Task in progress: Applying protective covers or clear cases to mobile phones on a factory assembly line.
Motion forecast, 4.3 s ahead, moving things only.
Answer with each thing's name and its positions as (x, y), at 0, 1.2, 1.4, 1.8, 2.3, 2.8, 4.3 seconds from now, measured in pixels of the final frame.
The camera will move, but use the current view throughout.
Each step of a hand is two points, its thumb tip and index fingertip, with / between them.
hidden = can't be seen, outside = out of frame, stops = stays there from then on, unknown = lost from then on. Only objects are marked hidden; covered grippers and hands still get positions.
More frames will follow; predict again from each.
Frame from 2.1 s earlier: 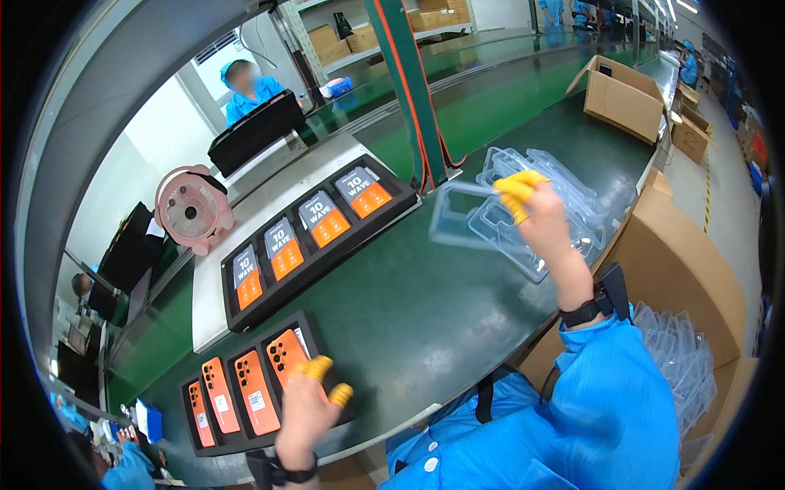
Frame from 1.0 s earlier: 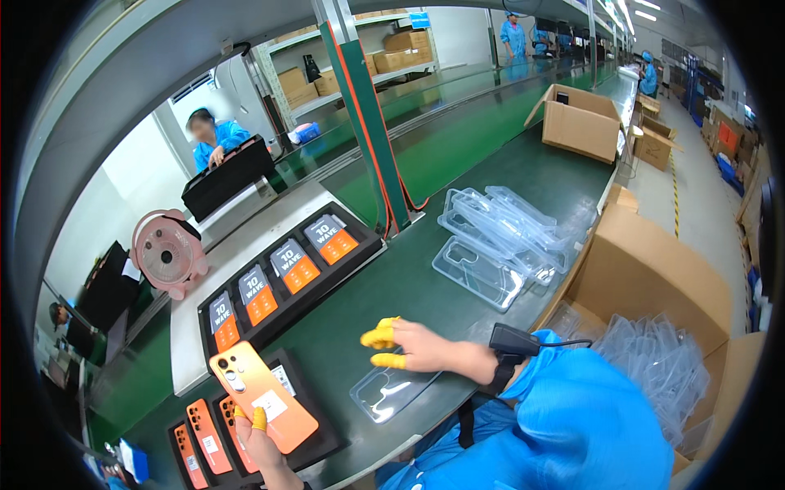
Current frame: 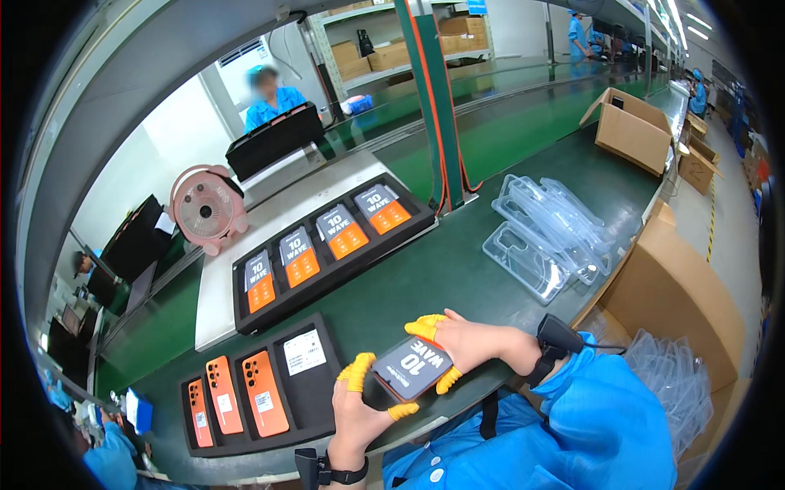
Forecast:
orange smartphone: (415, 365) (407, 359) (405, 354) (403, 351) (398, 336) (395, 325) (320, 365)
clear phone case: (415, 370) (411, 353) (408, 348) (403, 349) (401, 334) (406, 321) hidden
clear phone case: (525, 261) (525, 261) (525, 261) (525, 261) (525, 261) (525, 261) (463, 289)
left hand: (415, 402)/(370, 354) (404, 384)/(380, 370) (399, 382)/(378, 371) (385, 374)/(370, 366) (389, 382)/(370, 345) (420, 375)/(413, 374) (302, 397)/(294, 391)
right hand: (443, 390)/(410, 325) (393, 355)/(384, 325) (398, 357)/(381, 320) (415, 351)/(417, 329) (411, 345)/(407, 332) (409, 340)/(402, 325) (503, 279)/(495, 280)

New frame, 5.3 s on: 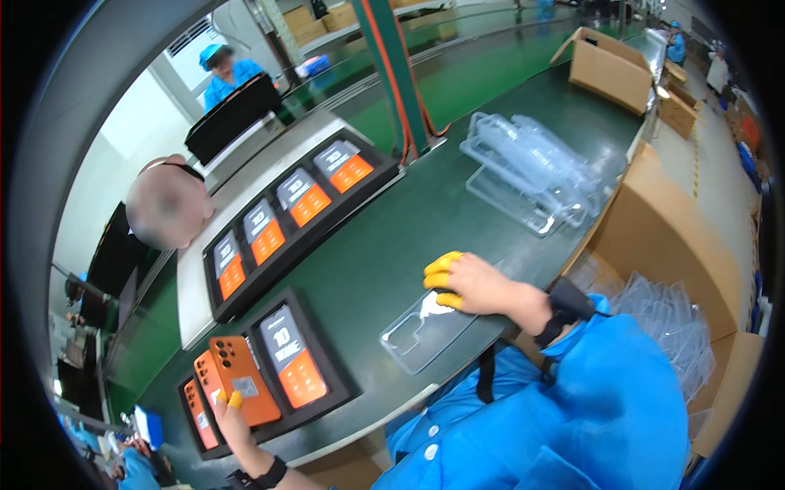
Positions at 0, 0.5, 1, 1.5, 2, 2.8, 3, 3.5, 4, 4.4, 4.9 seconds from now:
orange smartphone: (243, 381) (394, 305) (420, 322) (398, 332) (406, 338) (397, 347) (397, 334) (349, 333) (224, 387) (248, 379) (248, 379)
clear phone case: (429, 328) (414, 348) (407, 342) (399, 335) (380, 337) (373, 343) (380, 333) (351, 334) (251, 386) hidden hidden
clear phone case: (512, 200) (512, 200) (512, 200) (512, 200) (512, 200) (512, 200) (512, 200) (512, 200) (512, 200) (512, 200) (490, 198)
left hand: (233, 394)/(231, 384) (419, 360)/(378, 323) (421, 371)/(371, 321) (403, 367)/(355, 332) (369, 369)/(349, 346) (372, 370)/(351, 345) (410, 362)/(397, 344) (352, 379)/(354, 366) (248, 409)/(249, 403) (224, 405)/(217, 412) (220, 403)/(220, 414)
right hand: (440, 301)/(429, 280) (414, 299)/(410, 275) (444, 347)/(413, 301) (410, 352)/(400, 292) (411, 342)/(401, 297) (390, 357)/(395, 322) (392, 354)/(389, 320) (404, 361)/(392, 316) (419, 325)/(416, 304) (477, 220)/(485, 192) (492, 220)/(495, 210)

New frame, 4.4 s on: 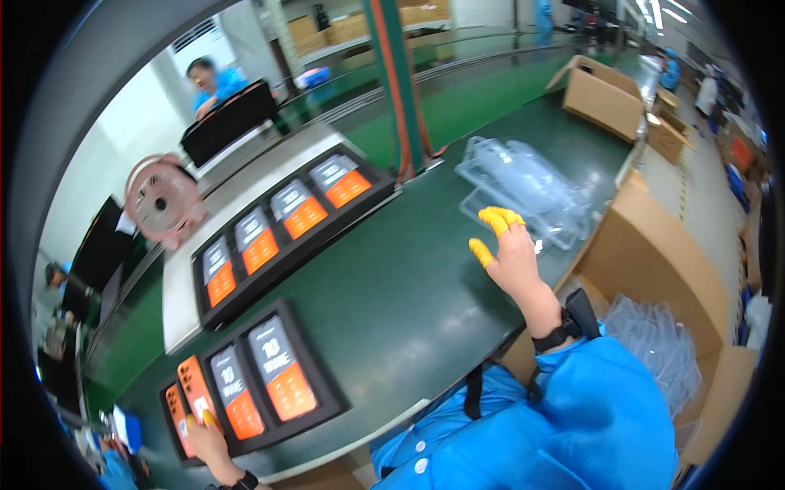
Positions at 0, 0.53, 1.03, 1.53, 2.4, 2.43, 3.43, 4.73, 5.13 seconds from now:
orange smartphone: (198, 392) (191, 378) (186, 365) (181, 350) (315, 342) (321, 340) (419, 338) (408, 346) (406, 351)
clear phone case: (491, 211) (486, 220) (488, 224) (433, 294) (414, 342) (414, 342) (417, 343) (403, 346) (385, 350)
left hand: (205, 411)/(197, 417) (201, 408)/(199, 419) (201, 398)/(196, 401) (195, 406)/(191, 396) (285, 377)/(283, 355) (294, 375)/(289, 352) (399, 377)/(366, 338) (394, 376)/(375, 365) (358, 384)/(343, 356)
right hand: (476, 240)/(485, 214) (488, 242)/(491, 232) (481, 240)/(485, 227) (419, 317)/(417, 316) (393, 327)/(384, 300) (388, 328)/(382, 300) (437, 354)/(421, 295) (410, 348)/(402, 305) (409, 349)/(417, 316)

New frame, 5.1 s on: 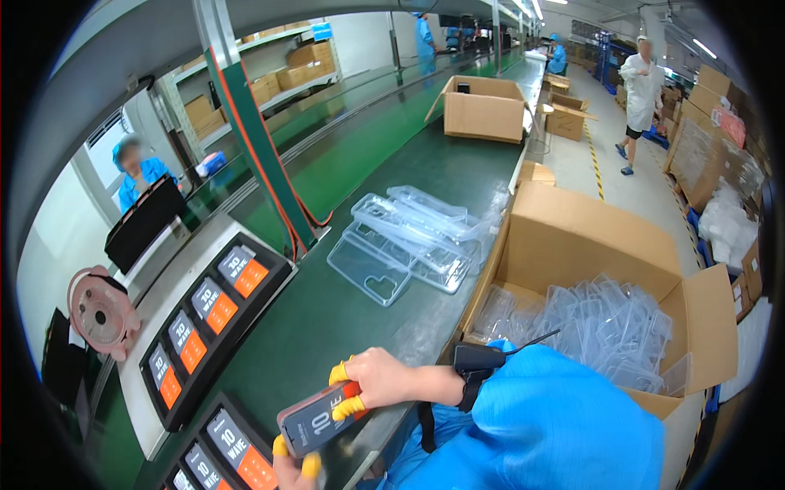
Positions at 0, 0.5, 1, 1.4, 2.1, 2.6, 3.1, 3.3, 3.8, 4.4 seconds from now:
orange smartphone: (321, 418) (305, 422) (180, 469) outside outside stops
orange smartphone: outside outside outside outside outside outside outside outside outside (308, 407)
clear phone case: (321, 418) (308, 421) (199, 465) outside hidden hidden hidden hidden hidden hidden
clear phone case: (368, 265) (368, 265) (368, 265) (368, 265) (368, 265) (365, 259) (363, 271) (356, 284) (366, 359) (364, 363)
left hand: (313, 452)/(292, 431) (343, 437)/(332, 433) outside/(211, 488) outside outside outside outside outside outside (280, 456)/(281, 451)
right hand: (337, 412)/(336, 381) (319, 427)/(310, 407) (372, 334)/(369, 320) (370, 333)/(368, 323) (375, 294)/(373, 277) (379, 292)/(382, 284) (383, 305)/(377, 294) (351, 332)/(343, 316) (374, 348)/(366, 331) (301, 409)/(285, 369)

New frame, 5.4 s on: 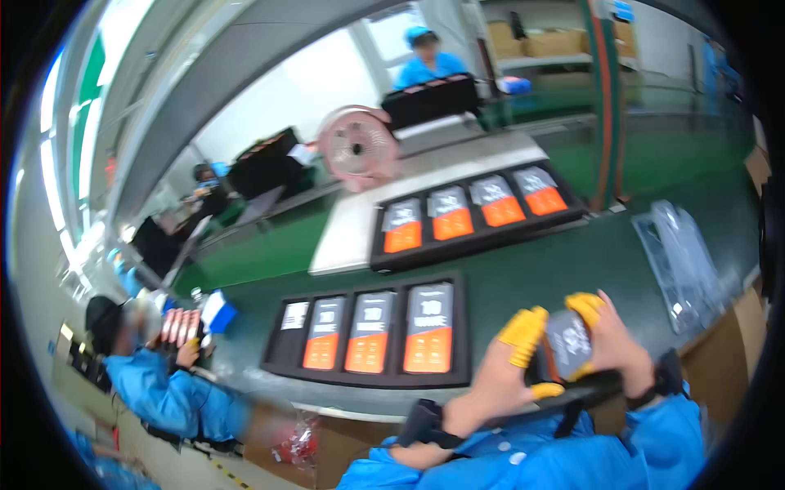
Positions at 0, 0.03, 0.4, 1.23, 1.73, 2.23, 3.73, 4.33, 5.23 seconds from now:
orange smartphone: (567, 344) (566, 339) (537, 334) (525, 341) (528, 328) (524, 326) (383, 306) (271, 331) (280, 342)
clear phone case: (567, 348) (566, 342) (541, 332) (533, 340) (539, 328) (534, 325) (391, 306) (273, 330) hidden
left hand: (559, 386)/(543, 315) (557, 386)/(541, 309) (541, 359)/(515, 322) (497, 357)/(482, 346) (485, 351)/(478, 323) (517, 366)/(499, 369) (337, 337)/(340, 324) (262, 343)/(265, 340) (246, 361)/(234, 367)
right hand: (568, 374)/(573, 303) (562, 370)/(572, 298) (525, 360)/(562, 292) (540, 341)/(551, 316) (546, 327)/(553, 313) (554, 326)/(547, 315) (552, 337)/(521, 336) (558, 333)/(535, 333) (555, 343)/(543, 337)

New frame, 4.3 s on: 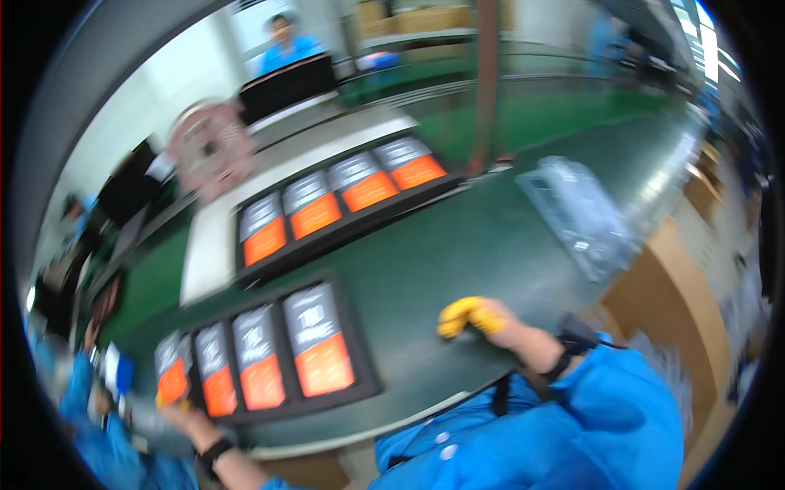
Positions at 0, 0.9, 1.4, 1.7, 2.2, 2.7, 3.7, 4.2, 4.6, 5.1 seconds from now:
orange smartphone: (318, 339) (318, 339) (318, 339) (332, 322) (376, 164) (424, 152) (431, 156) (428, 156) stops
orange smartphone: (259, 358) (259, 358) (259, 358) (268, 359) (291, 205) (369, 175) (376, 175) (374, 175) (368, 174) (367, 174)
orange smartphone: (216, 370) (216, 370) (216, 370) (219, 382) (220, 246) (315, 199) (325, 196) (324, 196) (318, 194) (315, 193)
orange smartphone: (172, 370) (184, 379) (184, 379) (177, 397) (159, 282) (257, 224) (273, 221) (272, 220) (268, 218) (266, 216)
black foam tray: (267, 355) (267, 355) (256, 358) (255, 361) (266, 225) (344, 193) (357, 190) (354, 189) (347, 187) (344, 187)
left hand: (167, 386)/(169, 382) (160, 411)/(154, 421) (167, 411)/(174, 413) (157, 430)/(163, 418) (136, 347)/(138, 332) (220, 264)/(225, 259) (236, 275)/(232, 265) (232, 263)/(234, 264) (228, 273)/(238, 261) (215, 284)/(221, 271)
right hand: (473, 312)/(445, 316) (472, 323)/(455, 317) (390, 374)/(383, 331) (386, 348)/(387, 306) (444, 192)/(446, 162) (471, 160)/(476, 143) (491, 165)/(488, 161) (484, 165)/(482, 161) (480, 171)/(476, 165) (479, 178)/(481, 167)

